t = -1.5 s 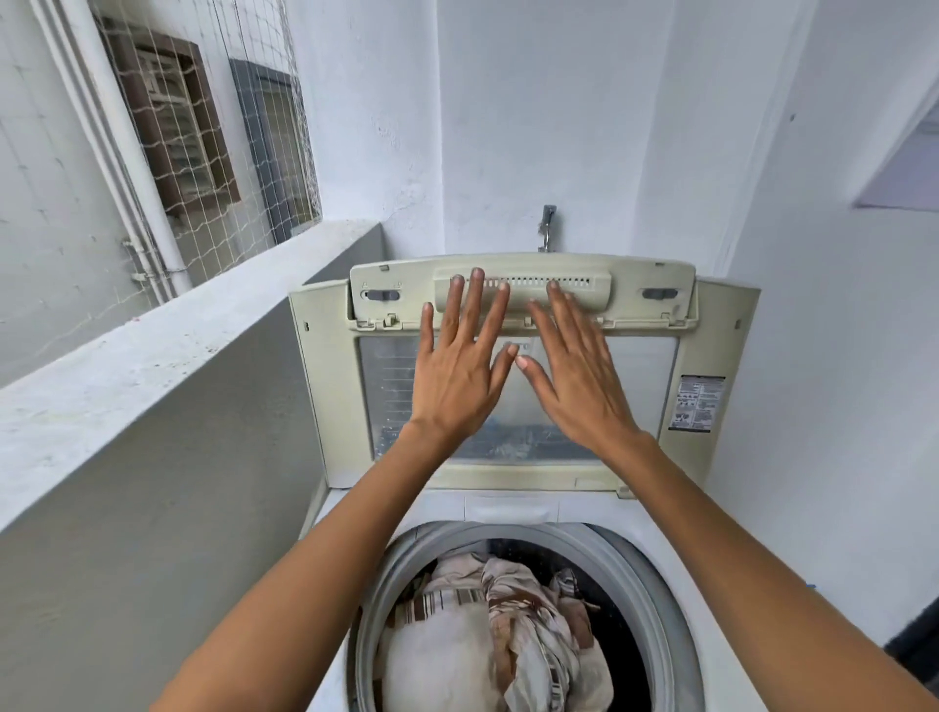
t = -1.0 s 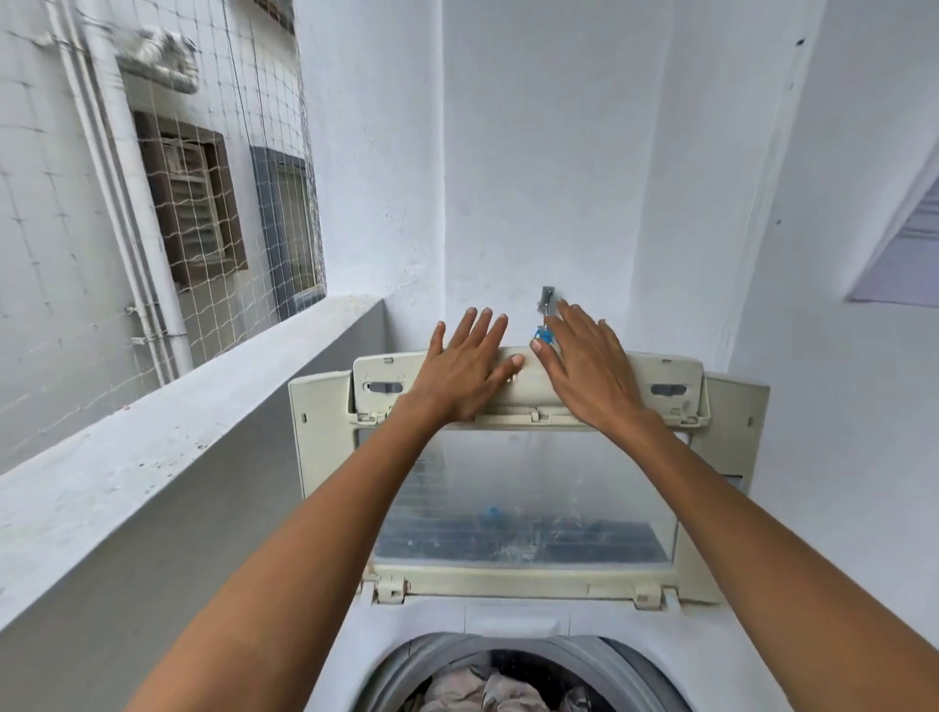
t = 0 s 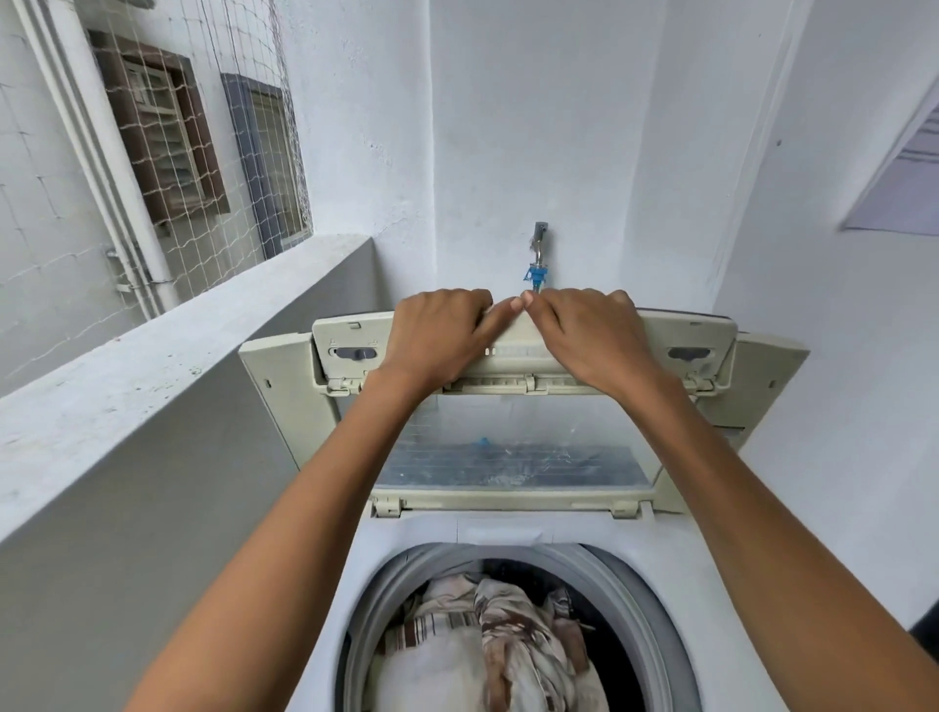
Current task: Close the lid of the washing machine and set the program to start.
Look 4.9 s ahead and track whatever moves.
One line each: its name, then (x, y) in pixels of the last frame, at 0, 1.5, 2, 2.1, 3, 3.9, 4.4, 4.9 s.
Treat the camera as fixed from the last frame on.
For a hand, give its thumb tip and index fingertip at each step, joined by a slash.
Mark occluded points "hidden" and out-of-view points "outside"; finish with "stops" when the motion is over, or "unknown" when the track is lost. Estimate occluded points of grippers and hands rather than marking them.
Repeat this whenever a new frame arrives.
washing machine lid with clear window: (516, 420) (520, 599) (521, 619) (521, 620) (514, 615) stops
left hand: (522, 297)/(471, 331) outside outside outside outside outside outside outside
right hand: (528, 287)/(543, 321) outside outside outside outside outside outside outside

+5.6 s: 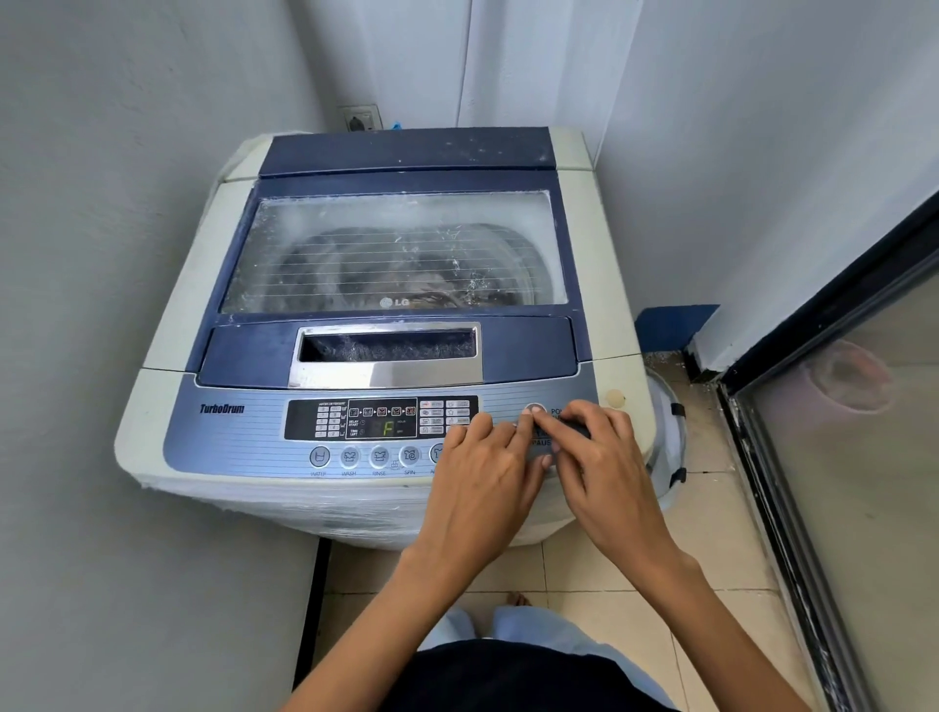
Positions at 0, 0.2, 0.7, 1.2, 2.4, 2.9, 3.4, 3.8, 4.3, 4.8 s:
left hand: (544, 452)/(523, 418) (539, 454)/(524, 422) (411, 396)/(435, 399) (329, 347)/(376, 372) (335, 351)/(377, 367) (336, 350)/(379, 361) (335, 347)/(381, 359) (339, 346)/(380, 364) (374, 379)/(401, 356) (495, 469)/(502, 412)
right hand: (558, 447)/(539, 405) (557, 443)/(539, 406) (469, 405)/(448, 396) (412, 356)/(376, 383) (415, 358)/(373, 375) (417, 359)/(377, 370) (415, 359)/(382, 369) (413, 360)/(375, 370) (415, 385)/(392, 369) (531, 446)/(516, 420)

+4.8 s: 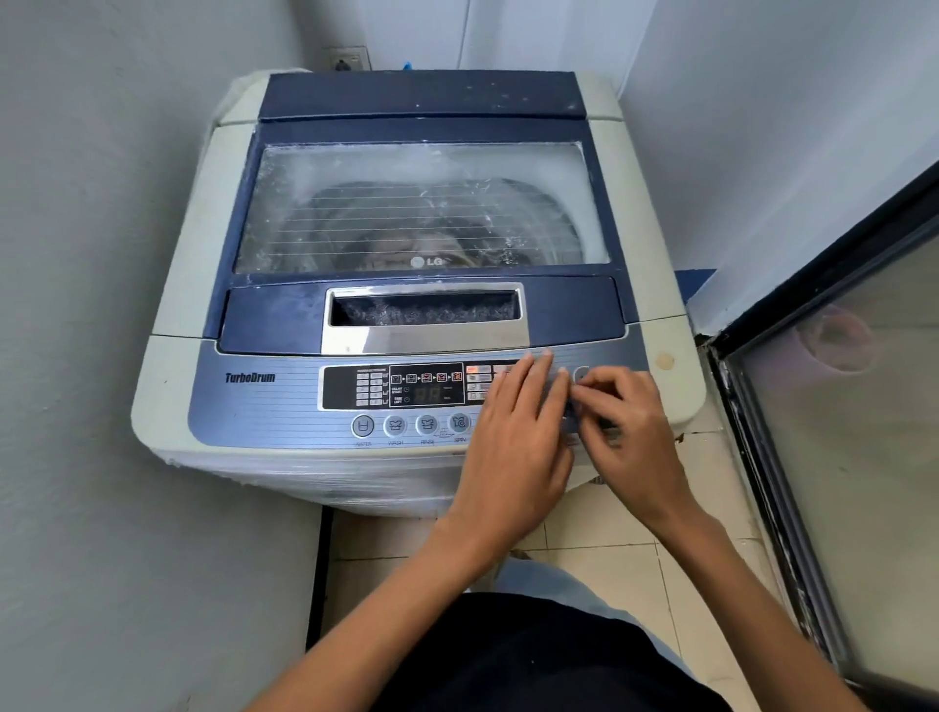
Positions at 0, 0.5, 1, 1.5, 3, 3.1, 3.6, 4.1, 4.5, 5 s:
left hand: (554, 433)/(554, 376) (571, 481)/(557, 414) (548, 501)/(550, 410) (554, 470)/(555, 406) (385, 313)/(444, 319) (385, 313)/(443, 319) (384, 310)/(440, 313) (380, 313)/(440, 319) (379, 314)/(441, 318) (421, 323)/(442, 303)
right hand: (585, 409)/(567, 383) (595, 442)/(579, 403) (599, 446)/(578, 398) (600, 444)/(579, 398) (458, 308)/(414, 347) (459, 309)/(415, 347) (459, 309)/(413, 336) (462, 313)/(412, 335) (467, 319)/(413, 335) (427, 331)/(407, 324)

